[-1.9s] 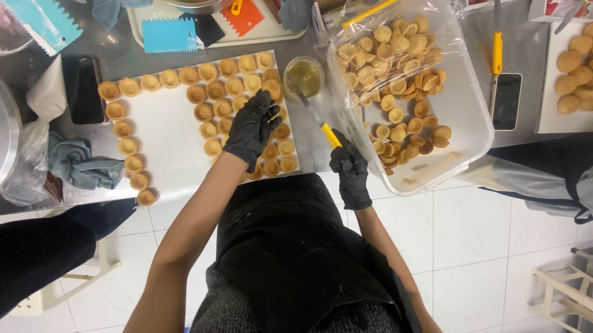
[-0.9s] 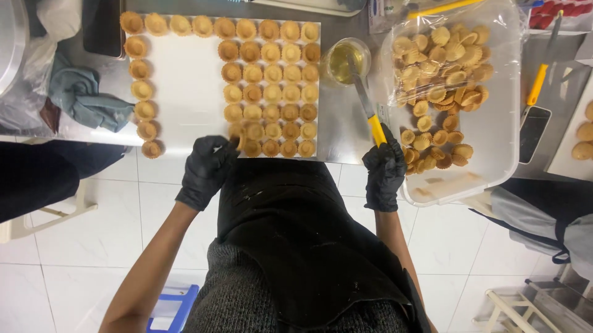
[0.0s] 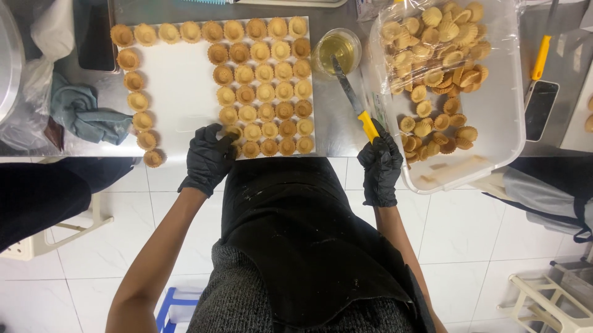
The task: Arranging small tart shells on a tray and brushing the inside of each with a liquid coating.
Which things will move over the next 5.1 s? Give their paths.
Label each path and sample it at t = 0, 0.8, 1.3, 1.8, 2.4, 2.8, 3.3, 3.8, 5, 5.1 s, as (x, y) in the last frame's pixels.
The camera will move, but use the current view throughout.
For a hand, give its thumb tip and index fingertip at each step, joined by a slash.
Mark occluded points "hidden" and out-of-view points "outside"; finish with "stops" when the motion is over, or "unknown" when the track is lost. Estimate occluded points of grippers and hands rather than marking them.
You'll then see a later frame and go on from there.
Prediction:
yellow-handled metal spatula: (358, 105) (349, 134) (327, 106) (347, 90) (360, 106) (356, 106) (373, 112) (371, 116) (345, 84) (343, 85)
small golden tart shell: hidden hidden hidden (401, 141) (328, 55) (332, 51) (204, 54) (206, 52) (209, 63) (209, 63)
small golden tart shell: hidden hidden hidden hidden hidden hidden hidden hidden (500, 152) (486, 149)
left hand: (232, 150)/(231, 136) (369, 128)/(392, 119) (437, 133)/(442, 123) (389, 157)/(392, 140) (319, 59)/(322, 58) (317, 56)/(322, 54) (208, 70)/(201, 59) (209, 70)/(212, 60) (484, 150)/(506, 145) (468, 141)/(488, 131)
right hand: (381, 143)/(373, 125) (358, 155)/(348, 141) (330, 158)/(338, 144) (353, 120)/(353, 93) (365, 141)/(368, 123) (359, 151)/(368, 126) (375, 148)/(380, 124) (380, 160)/(378, 137) (349, 129)/(351, 111) (357, 123)/(356, 107)

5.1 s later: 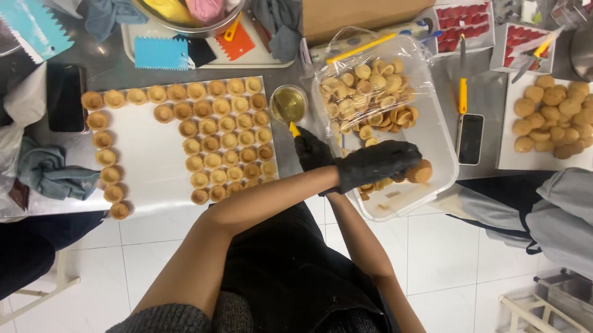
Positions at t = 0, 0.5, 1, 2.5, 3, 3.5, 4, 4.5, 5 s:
yellow-handled metal spatula: (292, 125) (305, 137) (302, 146) (327, 170) (298, 169) (301, 123) (320, 141) (324, 139) (312, 128)
small golden tart shell: (419, 171) (259, 124) (281, 108) (180, 133) stops
small golden tart shell: hidden hidden hidden hidden hidden (391, 166) (272, 108) (297, 99) (292, 100)
left hand: (402, 165)/(417, 155) (245, 125)/(250, 127) (269, 111)/(273, 112) (317, 137)/(336, 121) (407, 159)/(405, 154) (378, 172)/(380, 161) (262, 113)/(266, 110) (286, 100)/(291, 100) (281, 105)/(284, 104)
right hand: (308, 157)/(307, 143) (322, 157)/(312, 149) (319, 190)/(315, 163) (349, 204)/(336, 181) (307, 210)/(317, 193) (306, 141)/(308, 126) (337, 165)/(328, 151) (329, 173)/(333, 153) (317, 172)/(320, 147)

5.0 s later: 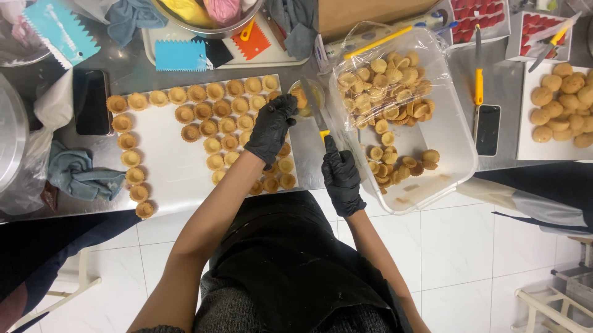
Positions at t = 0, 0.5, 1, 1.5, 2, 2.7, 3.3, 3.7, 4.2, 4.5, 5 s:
yellow-handled metal spatula: (321, 122) (320, 126) (319, 134) (305, 139) (319, 134) (296, 130) (321, 127) (319, 136) (300, 139) (293, 132) (294, 119)
small golden tart shell: (298, 97) (206, 152) (199, 152) (183, 149) stops
small golden tart shell: hidden hidden hidden hidden (440, 158) (260, 95) (200, 164) (198, 163) (181, 166) stops
left hand: (289, 101)/(292, 100) (213, 160)/(209, 155) (203, 159)/(201, 151) (415, 169)/(417, 162) (421, 165)/(419, 156) (250, 102)/(253, 102) (205, 179)/(202, 172) (204, 178)/(204, 172) (404, 173)/(401, 163) (409, 167)/(402, 164) (439, 197)/(433, 189)
right hand: (326, 165)/(329, 140) (326, 155)/(328, 135) (326, 160)/(329, 143) (316, 177)/(318, 166) (334, 167)/(326, 154) (315, 169)/(313, 142) (334, 159)/(335, 137) (334, 164)/(334, 141) (330, 175)/(333, 164) (337, 164)/(342, 152) (298, 131)/(299, 116)

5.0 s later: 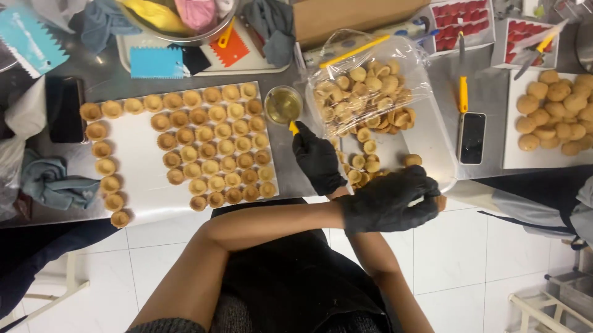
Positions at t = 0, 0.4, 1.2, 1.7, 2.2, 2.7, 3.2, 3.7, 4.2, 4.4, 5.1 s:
yellow-handled metal spatula: (292, 125) (292, 124) (303, 137) (298, 157) (300, 134) (304, 143) (295, 147) (289, 150) (284, 122) (294, 133) (307, 139)
small golden tart shell: (439, 203) (247, 157) (262, 108) (266, 101) (173, 192) (187, 189) (173, 196) stops
small pale tart shell: hidden (415, 155) (415, 155) (415, 155) (415, 155) (415, 155) (416, 159) (418, 162) (260, 147) (240, 132) (284, 97)
left hand: (436, 204)/(430, 195) (235, 163)/(241, 154) (252, 117)/(255, 117) (252, 109)/(256, 108) (175, 203)/(172, 194) (191, 200)/(193, 193) (419, 173)/(425, 158) (410, 171)/(417, 161) (253, 157)/(253, 136) (232, 139)/(230, 123) (273, 108)/(275, 90)
right hand: (296, 137)/(297, 121) (298, 139)/(300, 125) (318, 163)/(313, 149) (314, 187)/(312, 171) (317, 165)/(313, 144) (321, 173)/(317, 154) (298, 200)/(301, 188) (298, 188)/(303, 170) (294, 137)/(294, 125) (308, 147)/(301, 139) (318, 177)/(315, 169)

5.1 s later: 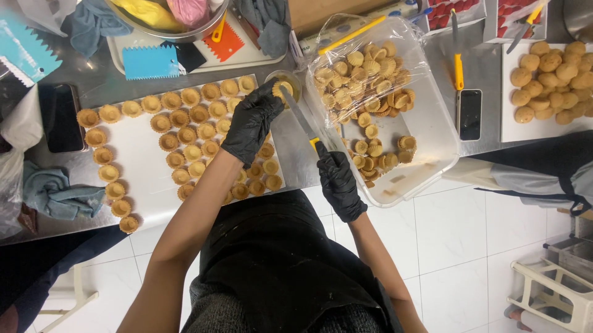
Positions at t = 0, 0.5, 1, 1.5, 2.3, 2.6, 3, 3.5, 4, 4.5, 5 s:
yellow-handled metal spatula: (309, 130) (307, 121) (281, 124) (281, 127) (289, 134) (275, 144) (284, 142) (283, 124) (296, 138) (301, 135) (292, 137)
small pale tart shell: (283, 90) (250, 117) (179, 219) (175, 219) (182, 220) stops
small pale tart shell: hidden hidden hidden hidden hidden hidden hidden (309, 147) (253, 102) (270, 98) (146, 134)
left hand: (273, 102)/(273, 84) (246, 133)/(242, 111) (188, 236)/(192, 227) (185, 228)/(185, 218) (279, 187)/(283, 171) (397, 161)/(408, 158) (381, 163)/(384, 152) (297, 154)/(300, 146) (245, 110)/(249, 107) (259, 108)/(264, 103) (146, 149)/(140, 146)
right hand: (321, 167)/(319, 159) (322, 159)/(316, 134) (297, 151)/(290, 131) (298, 154)/(290, 134) (301, 168)/(302, 153) (316, 171)/(319, 156) (317, 161)/(320, 142) (308, 146)/(293, 144) (317, 164)/(308, 148) (309, 166)/(309, 149) (301, 161)/(300, 142)

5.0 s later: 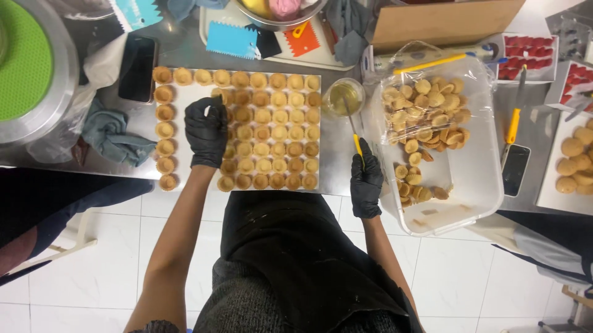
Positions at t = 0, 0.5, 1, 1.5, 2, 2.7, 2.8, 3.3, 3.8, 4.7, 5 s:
yellow-handled metal spatula: (354, 132) (353, 139) (334, 137) (356, 127) (362, 128) (367, 139) (364, 141) (376, 140) (371, 143) (346, 151) (354, 149)
small pale tart shell: (218, 94) (206, 92) (213, 97) stops
small pale tart shell: hidden hidden hidden (475, 205) (312, 115) (346, 94) (342, 95) (266, 113) (216, 117) stops
left hand: (217, 108)/(213, 103) (211, 101)/(209, 93) (419, 178)/(419, 176) (466, 216)/(457, 204) (302, 122)/(301, 114) (334, 98)/(335, 93) (331, 101)/(332, 94) (255, 127)/(256, 115) (216, 132)/(220, 123) (429, 203)/(435, 201) (464, 225)/(460, 217)
right hand: (355, 158)/(361, 139) (355, 165)/(362, 148) (337, 174)/(341, 166) (357, 152)/(359, 140) (372, 142)/(365, 136) (367, 178)/(377, 157) (368, 181)/(375, 160) (377, 167)/(386, 149) (370, 170)/(380, 154) (368, 189)/(369, 182) (367, 169)/(370, 159)

